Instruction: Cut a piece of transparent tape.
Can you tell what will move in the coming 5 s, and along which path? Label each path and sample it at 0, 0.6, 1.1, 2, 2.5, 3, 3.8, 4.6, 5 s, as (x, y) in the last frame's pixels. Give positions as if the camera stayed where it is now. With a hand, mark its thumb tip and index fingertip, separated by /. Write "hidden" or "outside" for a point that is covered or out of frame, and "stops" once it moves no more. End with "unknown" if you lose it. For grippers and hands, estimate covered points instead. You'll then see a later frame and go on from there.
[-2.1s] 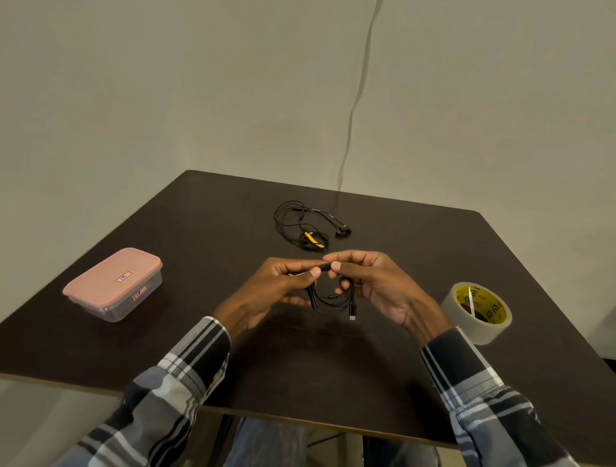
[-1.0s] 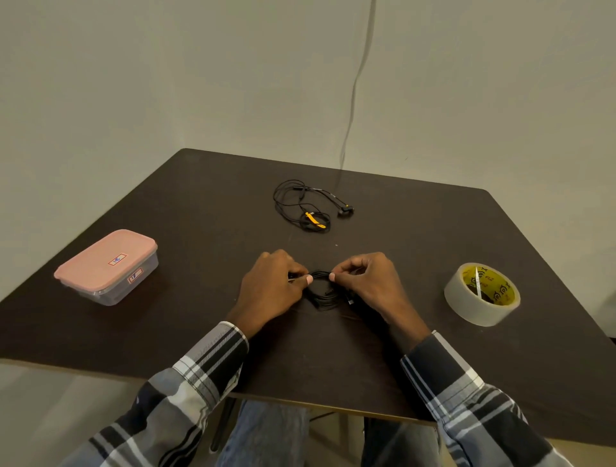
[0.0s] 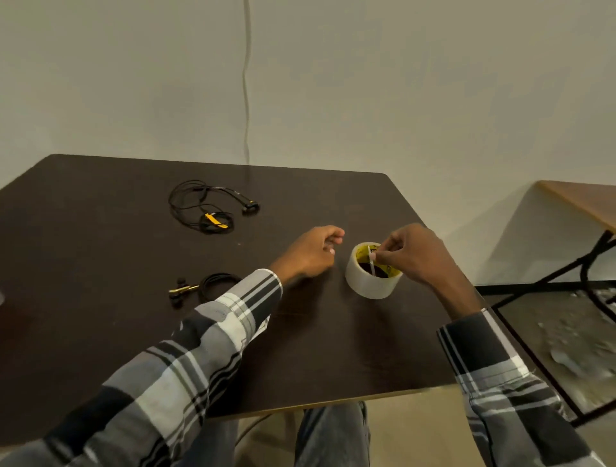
roll of transparent tape: (373, 271) (373, 271) (373, 271) (335, 252) (277, 250) (272, 254) (270, 254) (272, 262) (271, 263)
small metal scissors: (372, 261) (373, 252) (356, 224) (347, 233) (298, 234) (293, 235) (297, 227) (290, 221) (290, 230)
left hand: (328, 254)/(340, 235) (349, 234)/(348, 224) (352, 208)/(351, 212) (308, 214)/(306, 208) (263, 232)/(260, 218) (259, 222)/(254, 210) (255, 217)/(257, 221) (266, 202)/(266, 204) (275, 209)/(274, 208)
right hand: (372, 252)/(379, 255) (366, 246)/(374, 249) (356, 236)/(354, 232) (341, 252)/(339, 247) (291, 253)/(290, 249) (286, 253)/(285, 251) (284, 243)/(283, 246) (277, 237)/(286, 238) (277, 251)/(291, 240)

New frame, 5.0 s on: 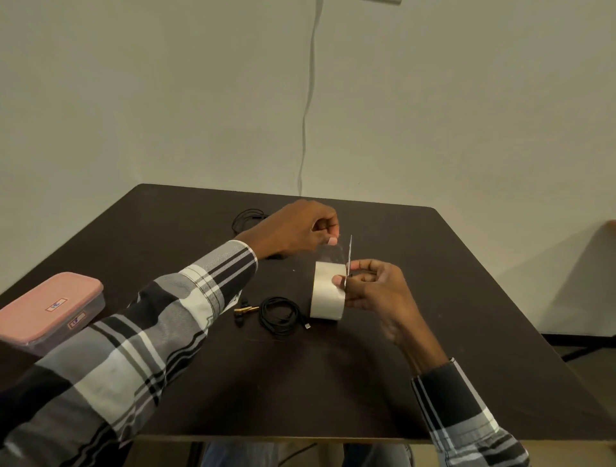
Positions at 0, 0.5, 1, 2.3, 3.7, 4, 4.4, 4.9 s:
small metal scissors: (348, 261) (358, 255) (377, 254) (362, 250) (367, 254) (364, 253) (366, 251) (371, 256)
left hand: (335, 240)/(334, 239) (343, 233)/(341, 232) (353, 231)/(352, 229) (347, 230)/(346, 230) (345, 233)/(343, 234) (344, 232)/(343, 234) (347, 230)/(347, 231) (350, 231)/(348, 231)
right hand: (334, 280)/(346, 269) (345, 270)/(357, 261) (366, 275)/(382, 260) (363, 272)/(377, 251) (373, 280)/(387, 258) (371, 277)/(387, 257) (374, 270)/(387, 255) (381, 281)/(391, 259)

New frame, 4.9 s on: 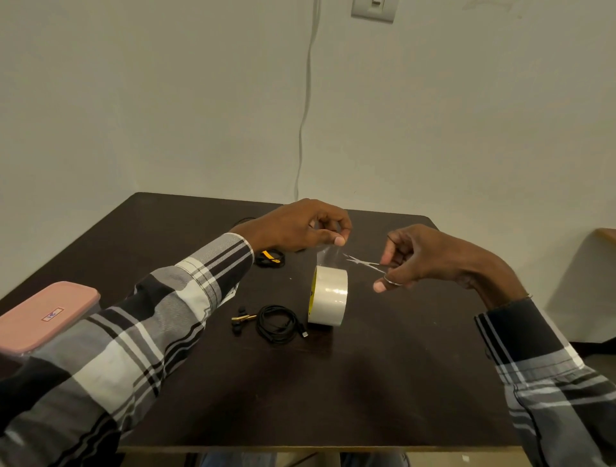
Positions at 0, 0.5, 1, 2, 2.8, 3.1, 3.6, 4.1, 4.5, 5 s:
roll of transparent tape: (328, 296) (338, 297) (336, 299) (333, 299) (335, 300) (323, 308) (324, 327) (321, 333) (345, 309) (375, 309)
small metal scissors: (367, 264) (366, 265) (364, 262) (368, 266) (362, 265) (367, 271) (366, 269) (348, 284) (353, 271) (371, 277)
piece of transparent tape: hidden hidden hidden hidden (341, 252) (341, 247) (332, 255) (322, 253) (319, 247) (328, 252)
left hand: (346, 240)/(344, 240) (349, 240)/(347, 239) (352, 242)/(349, 243) (351, 241)/(348, 241) (352, 241)/(351, 241) (351, 236)/(348, 235) (330, 290)/(331, 245) (315, 291)/(321, 245) (329, 283)/(319, 242) (350, 302)/(328, 248)
right hand: (377, 289)/(387, 267) (372, 289)/(383, 267) (372, 285)/(382, 264) (380, 289)/(387, 268) (374, 289)/(379, 268) (377, 296)/(381, 271) (364, 288)/(376, 280) (331, 301)/(333, 296) (344, 296)/(349, 288) (368, 301)/(371, 294)

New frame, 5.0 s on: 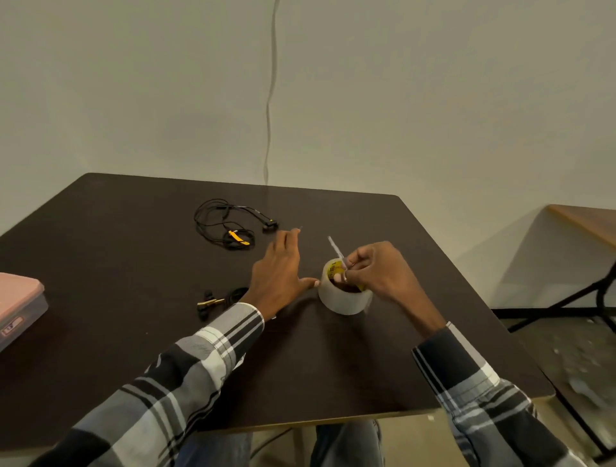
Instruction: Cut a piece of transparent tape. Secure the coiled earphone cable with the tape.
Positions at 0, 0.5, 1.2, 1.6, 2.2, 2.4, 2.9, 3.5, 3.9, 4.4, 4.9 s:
coiled black earphones: (236, 297) (236, 297) (236, 297) (236, 297) (236, 297) (229, 311) (229, 310) (227, 307) (225, 304) (224, 302) (230, 299)
small metal scissors: (340, 255) (352, 275) (344, 279) stops
piece of transparent tape: (298, 232) (299, 232) (303, 245) (278, 249) (254, 271) (257, 277) (252, 277) (253, 280) (254, 274) (253, 270) (255, 266)
left hand: (320, 281)/(298, 227) (324, 284)/(299, 228) (307, 254)/(304, 238) (273, 236)/(279, 234) (236, 267)/(235, 257) (246, 287)/(242, 276) (244, 282)/(243, 282) (243, 282)/(247, 282) (252, 283)/(247, 280) (252, 276)/(249, 279) (247, 276)/(251, 268)
right hand: (338, 279)/(341, 272) (341, 278)/(354, 274) (340, 250)/(352, 255) (287, 236)/(299, 224) (261, 262)/(270, 245) (263, 272)/(272, 254) (255, 284)/(263, 262) (248, 287)/(259, 258) (249, 285)/(257, 246) (248, 279)/(256, 241) (257, 279)/(265, 243)

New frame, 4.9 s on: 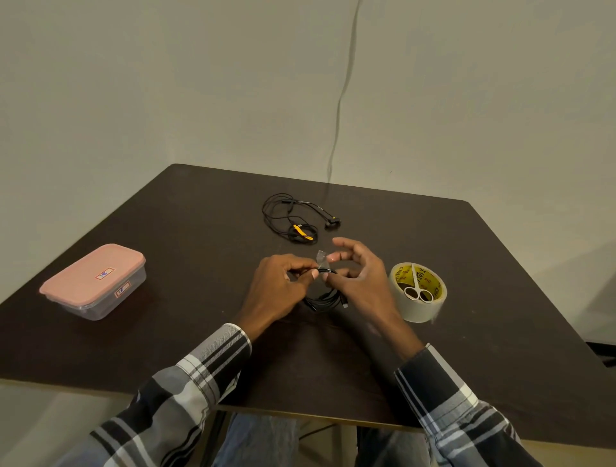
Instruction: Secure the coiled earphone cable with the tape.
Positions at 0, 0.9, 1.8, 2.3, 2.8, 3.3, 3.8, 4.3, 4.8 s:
coiled black earphones: (322, 292) (318, 287) (322, 281) (323, 284) (321, 289) (327, 289) (324, 288) (314, 288) (310, 297)
piece of transparent tape: (322, 262) (320, 257) (321, 264) (323, 265) (322, 271) (322, 270) (322, 267) (316, 269) (313, 284)
left hand: (315, 271)/(318, 263) (319, 263)/(317, 264) (320, 263)/(324, 256) (320, 263)/(323, 272) (318, 261)/(319, 281) (323, 279)/(319, 279) (320, 268)/(322, 271) (305, 267)/(307, 268) (302, 281)/(302, 275)
right hand: (324, 275)/(333, 240) (319, 272)/(333, 239) (324, 265)/(323, 254) (326, 267)/(322, 253) (326, 279)/(318, 258) (324, 277)/(322, 259) (326, 269)/(323, 261) (325, 277)/(325, 271) (322, 285)/(324, 286)

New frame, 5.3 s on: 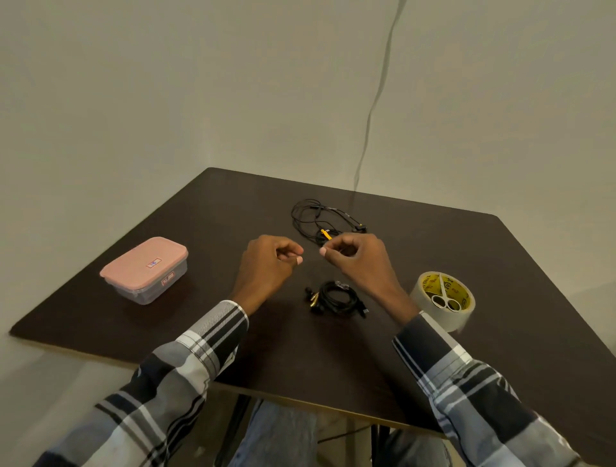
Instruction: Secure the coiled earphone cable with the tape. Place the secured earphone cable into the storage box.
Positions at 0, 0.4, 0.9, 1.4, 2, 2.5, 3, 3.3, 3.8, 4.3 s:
coiled black earphones: (338, 299) (338, 299) (338, 299) (338, 299) (338, 299) (338, 299) (338, 299) (338, 299) (339, 301) (330, 255)
piece of transparent tape: (342, 286) (342, 286) (342, 286) (342, 286) (342, 286) (342, 286) (342, 286) (342, 286) (339, 287) (333, 241)
clear plastic storage box: (149, 280) (149, 280) (160, 272) (231, 274) (257, 275) (248, 262) stops
pink box lid: (144, 262) (144, 262) (150, 260) (226, 262) (253, 250) (247, 242) (244, 250) stops
left hand: (300, 259)/(303, 252) (209, 244)/(213, 236) (161, 277)/(122, 249) (230, 284)/(213, 239) (254, 293)/(232, 233) (255, 286)/(223, 228) (247, 254)/(220, 217) (323, 263)/(320, 256) (333, 287)/(318, 289) (324, 245)/(320, 244)
right hand: (322, 250)/(324, 252) (218, 259)/(215, 237) (166, 277)/(157, 251) (233, 280)/(229, 255) (263, 259)/(256, 247) (265, 229)/(263, 232) (309, 238)/(313, 238) (346, 279)/(352, 276) (350, 292)/(349, 291) (344, 241)/(343, 231)

